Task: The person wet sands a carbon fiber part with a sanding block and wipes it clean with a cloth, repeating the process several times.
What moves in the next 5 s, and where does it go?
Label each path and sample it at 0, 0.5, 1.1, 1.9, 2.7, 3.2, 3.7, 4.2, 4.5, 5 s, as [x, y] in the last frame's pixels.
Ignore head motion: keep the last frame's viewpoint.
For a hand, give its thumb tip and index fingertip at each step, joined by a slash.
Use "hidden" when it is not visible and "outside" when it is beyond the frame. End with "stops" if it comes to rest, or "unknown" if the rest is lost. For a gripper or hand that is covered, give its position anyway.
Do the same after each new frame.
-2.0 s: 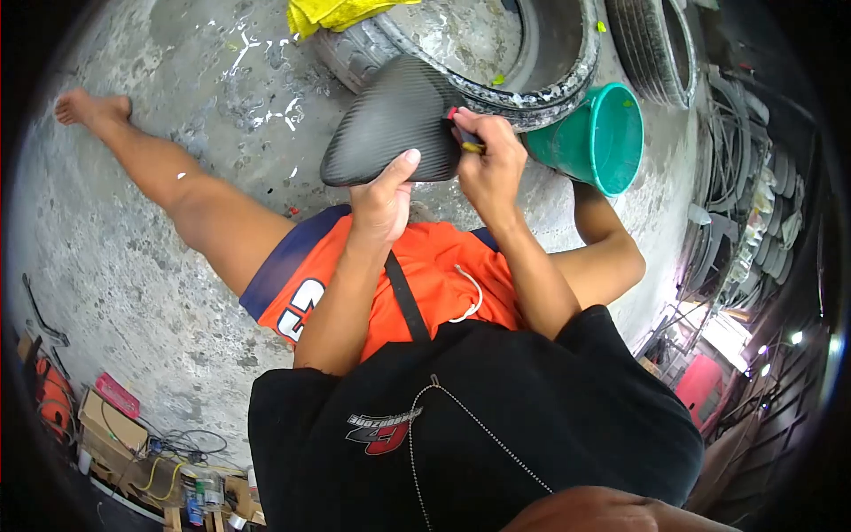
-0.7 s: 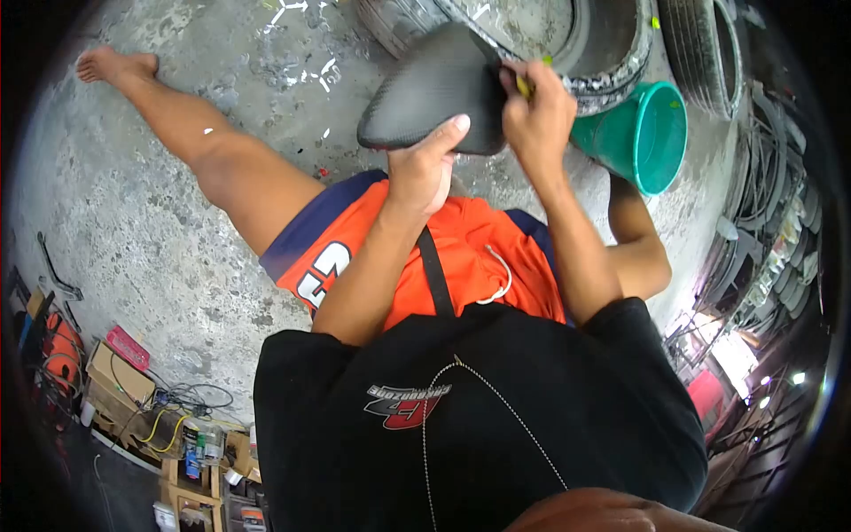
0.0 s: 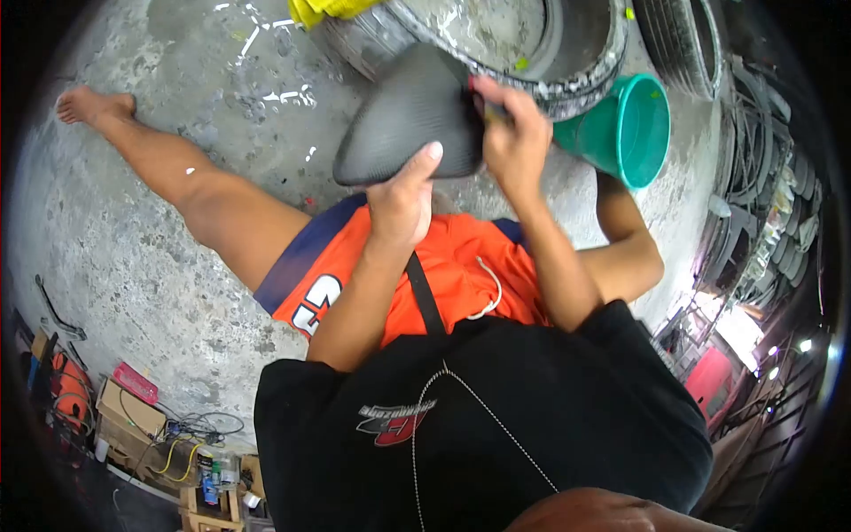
carbon fiber mirror cover: [412, 120] [410, 118] [415, 119] [414, 119] [408, 120] [414, 121] [419, 118] [423, 118] [492, 152] [538, 176]
sanding block with black sandpaper: [489, 102] [489, 121] [491, 98] [502, 92] [501, 113] [488, 63] [499, 99] [518, 138] [610, 181] [620, 218]
left hand: [436, 147]/[410, 104] [437, 140]/[409, 101] [442, 144]/[416, 104] [442, 145]/[423, 108] [438, 141]/[414, 107] [447, 147]/[427, 106] [446, 140]/[419, 98] [441, 149]/[420, 110] [485, 232]/[484, 153] [510, 259]/[525, 170]
right hand: [497, 115]/[482, 86] [495, 127]/[479, 102] [473, 97]/[478, 83] [477, 91]/[497, 94] [476, 98]/[491, 101] [462, 56]/[481, 59] [475, 95]/[493, 102] [509, 139]/[509, 124] [604, 178]/[603, 163] [600, 210]/[625, 204]

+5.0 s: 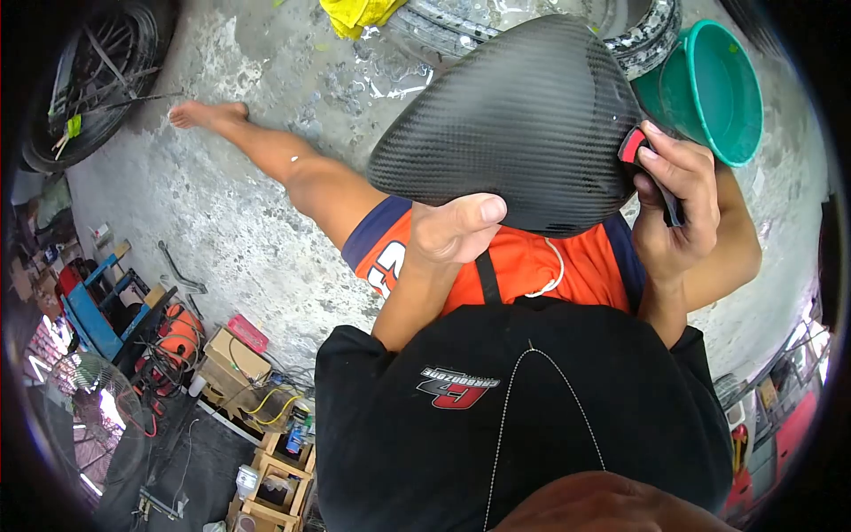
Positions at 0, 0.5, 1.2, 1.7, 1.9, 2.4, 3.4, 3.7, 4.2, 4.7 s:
carbon fiber mirror cover: [516, 128] [523, 132] [521, 130] [518, 133] [520, 128] [528, 124] [495, 156] [453, 126] [432, 86] [429, 91]
sanding block with black sandpaper: [650, 173] [647, 176] [650, 177] [652, 179] [653, 178] [643, 159] [619, 60] [608, 32] [523, 82] [506, 39]
left hand: [494, 214]/[503, 124] [488, 205]/[500, 125] [494, 236]/[495, 137] [497, 252]/[495, 156] [501, 239]/[497, 143] [500, 210]/[504, 124] [461, 231]/[455, 158] [431, 180]/[419, 116] [443, 101]/[417, 69] [448, 102]/[417, 71]
right hand: [629, 166]/[646, 151] [626, 171]/[646, 155] [625, 174]/[647, 159] [626, 174]/[651, 160] [626, 175]/[651, 161] [626, 163]/[641, 146] outside [572, 12]/outside [520, 79]/[511, 59] [508, 45]/[497, 31]

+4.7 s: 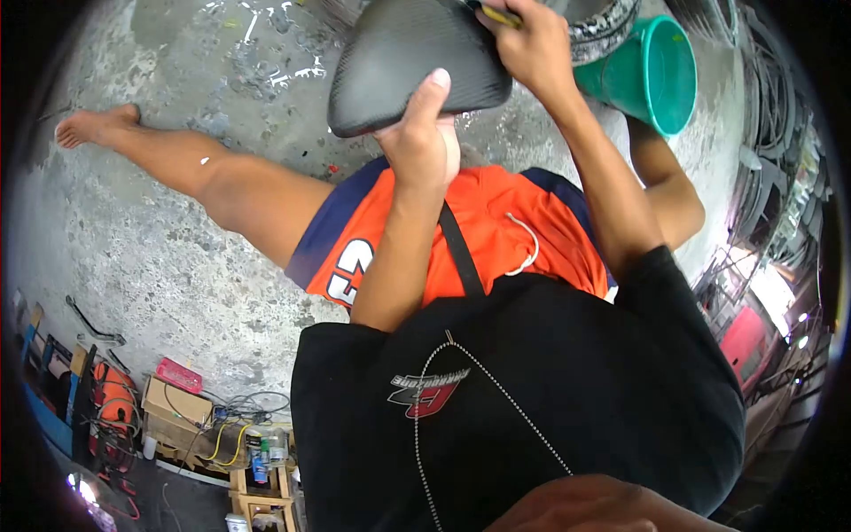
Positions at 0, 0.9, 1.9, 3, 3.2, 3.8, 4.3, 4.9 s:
sanding block with black sandpaper: [493, 13] [501, 21] [499, 9] [496, 27] [493, 17] [508, 41] [492, 1] [499, 20]
right hand: [494, 20]/[485, 4] [483, 15]/[493, 6] [480, 11]/[495, 9] [480, 29]/[492, 21] [477, 15]/[490, 11] [489, 33]/[497, 27] [474, 3]/outside [478, 14]/[486, 3]

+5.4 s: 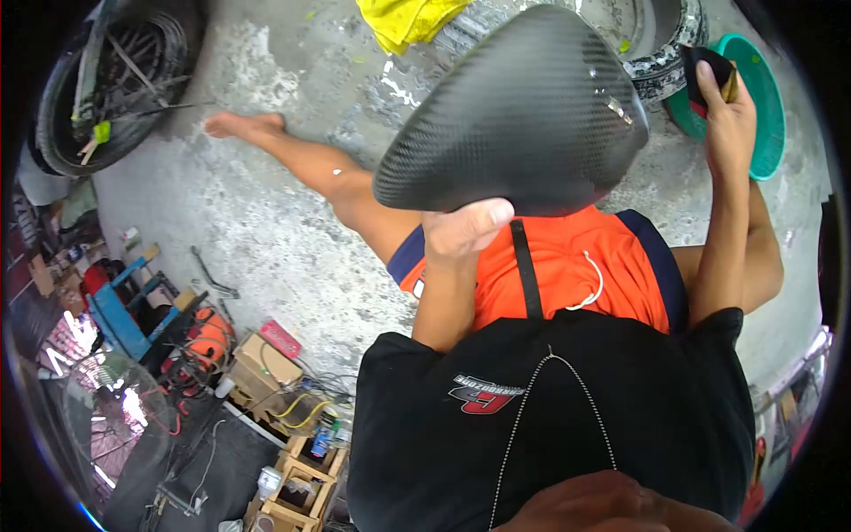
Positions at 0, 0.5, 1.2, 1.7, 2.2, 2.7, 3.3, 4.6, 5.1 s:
carbon fiber mirror cover: [519, 120] [635, 141] [545, 115] [532, 113] [523, 119] [548, 141] [541, 155] [500, 117] [525, 137]
sanding block with black sandpaper: [711, 77] [754, 119] [723, 83] [576, 75] [544, 91] [650, 81] [748, 73] [568, 81] [625, 82]
left hand: [503, 213]/[478, 117] [607, 215]/[595, 120] [555, 140]/[528, 99] [563, 143]/[545, 104] [559, 143]/[535, 98] [506, 231]/[510, 156] [469, 242]/[492, 148] [527, 131]/[504, 101] [528, 155]/[508, 107]
right hand: [700, 63]/[696, 55] [751, 105]/[749, 101] [712, 87]/[712, 73] [576, 74]/[558, 58] [567, 81]/[535, 63] [623, 72]/[626, 74] [742, 64]/[739, 51] [578, 99]/[561, 78] [609, 76]/[614, 78]

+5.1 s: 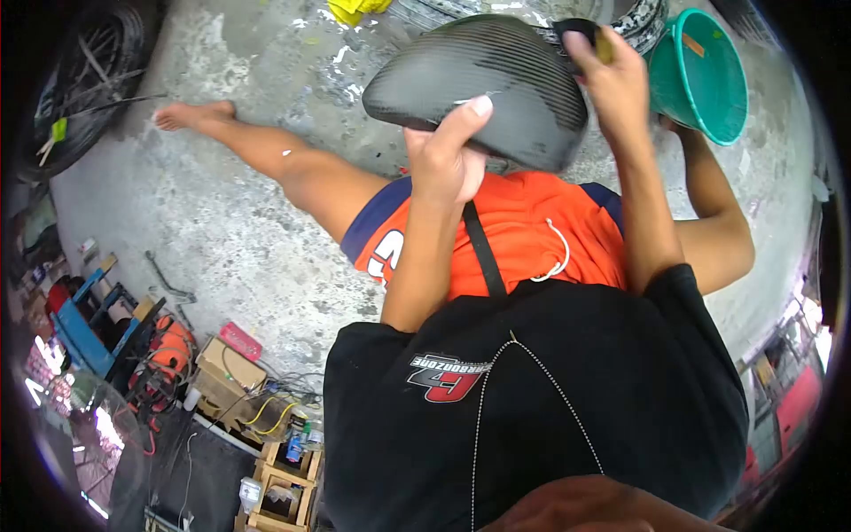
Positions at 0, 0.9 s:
carbon fiber mirror cover: [481, 88] [594, 97]
sanding block with black sandpaper: [584, 43] [647, 97]
left hand: [485, 105]/[463, 60] [584, 142]/[579, 53]
right hand: [568, 36]/[572, 40] [642, 85]/[633, 76]

